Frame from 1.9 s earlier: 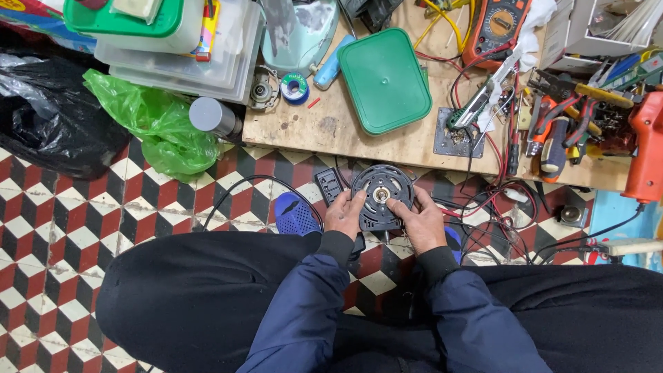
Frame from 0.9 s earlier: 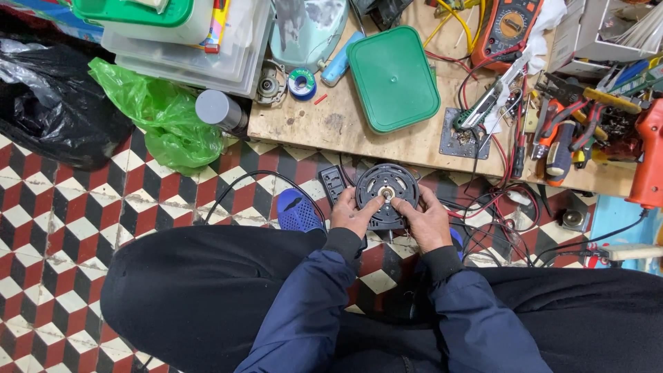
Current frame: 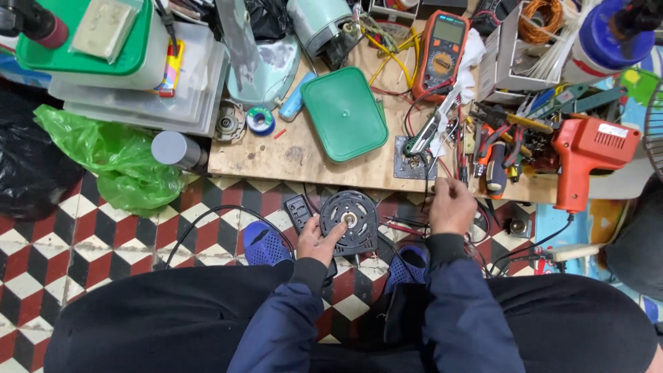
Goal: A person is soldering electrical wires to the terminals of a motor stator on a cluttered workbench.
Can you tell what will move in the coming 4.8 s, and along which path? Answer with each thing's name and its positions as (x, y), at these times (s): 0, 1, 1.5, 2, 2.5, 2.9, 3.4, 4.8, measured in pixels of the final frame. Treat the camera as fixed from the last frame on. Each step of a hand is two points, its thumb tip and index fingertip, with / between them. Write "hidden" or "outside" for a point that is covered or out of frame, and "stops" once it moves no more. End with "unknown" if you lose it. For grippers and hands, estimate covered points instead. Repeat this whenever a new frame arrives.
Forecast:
long metal tweezers: hidden (466, 161) (387, 241) (384, 240) (380, 239) (372, 246) (369, 247) (358, 247)
right hand: (441, 181)/(438, 183) (451, 181)/(455, 177) (363, 234)/(365, 232) (358, 234)/(359, 233) (357, 235)/(358, 233) (356, 234)/(352, 236) (356, 233)/(352, 238) (352, 238)/(352, 240)

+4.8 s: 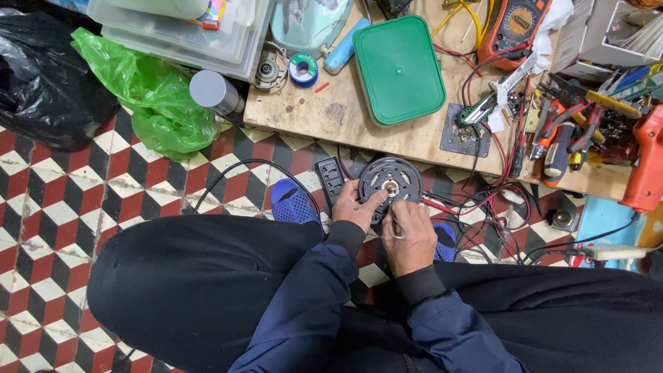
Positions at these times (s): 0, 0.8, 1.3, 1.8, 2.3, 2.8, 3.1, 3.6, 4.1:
black round plastic motor cover: (391, 189) (390, 185) (389, 179) (399, 169) (523, 112) (517, 102) stops
long metal tweezers: (396, 222) (448, 208) (453, 208) (484, 196) (600, 169) (573, 165) (476, 202) (441, 190) (442, 192)
left hand: (384, 187)/(368, 182) (383, 183)/(368, 178) (381, 173)/(366, 170) (352, 172)/(361, 169) (380, 198)/(363, 178) (383, 196)/(365, 178) (396, 192)/(366, 175) (398, 190)/(364, 166) (394, 184)/(363, 165)
right hand: (391, 212)/(391, 213) (425, 207)/(420, 197) (422, 200)/(417, 192) (434, 190)/(430, 182) (543, 147)/(538, 140) (581, 135)/(560, 133) (437, 182)/(429, 180) (404, 187)/(406, 181) (401, 189)/(406, 186)

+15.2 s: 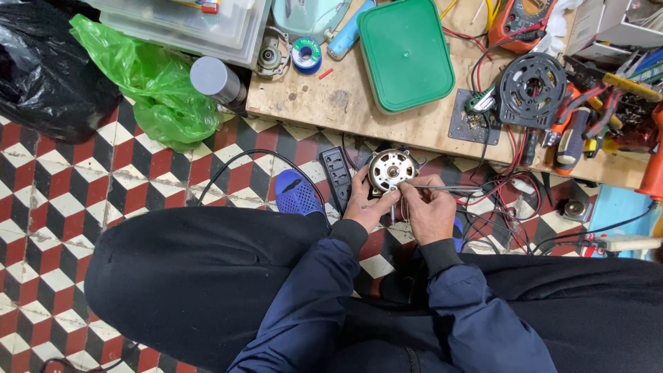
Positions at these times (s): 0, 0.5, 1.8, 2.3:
long metal tweezers: (444, 188) (444, 187) (449, 186) (487, 184)
left hand: (398, 190)/(368, 163) (398, 190)/(366, 164) (404, 186)/(373, 162) (416, 179)/(381, 157)
right hand: (405, 186)/(408, 183) (404, 187)/(406, 184) (408, 183)/(410, 181) (446, 179)/(450, 177)

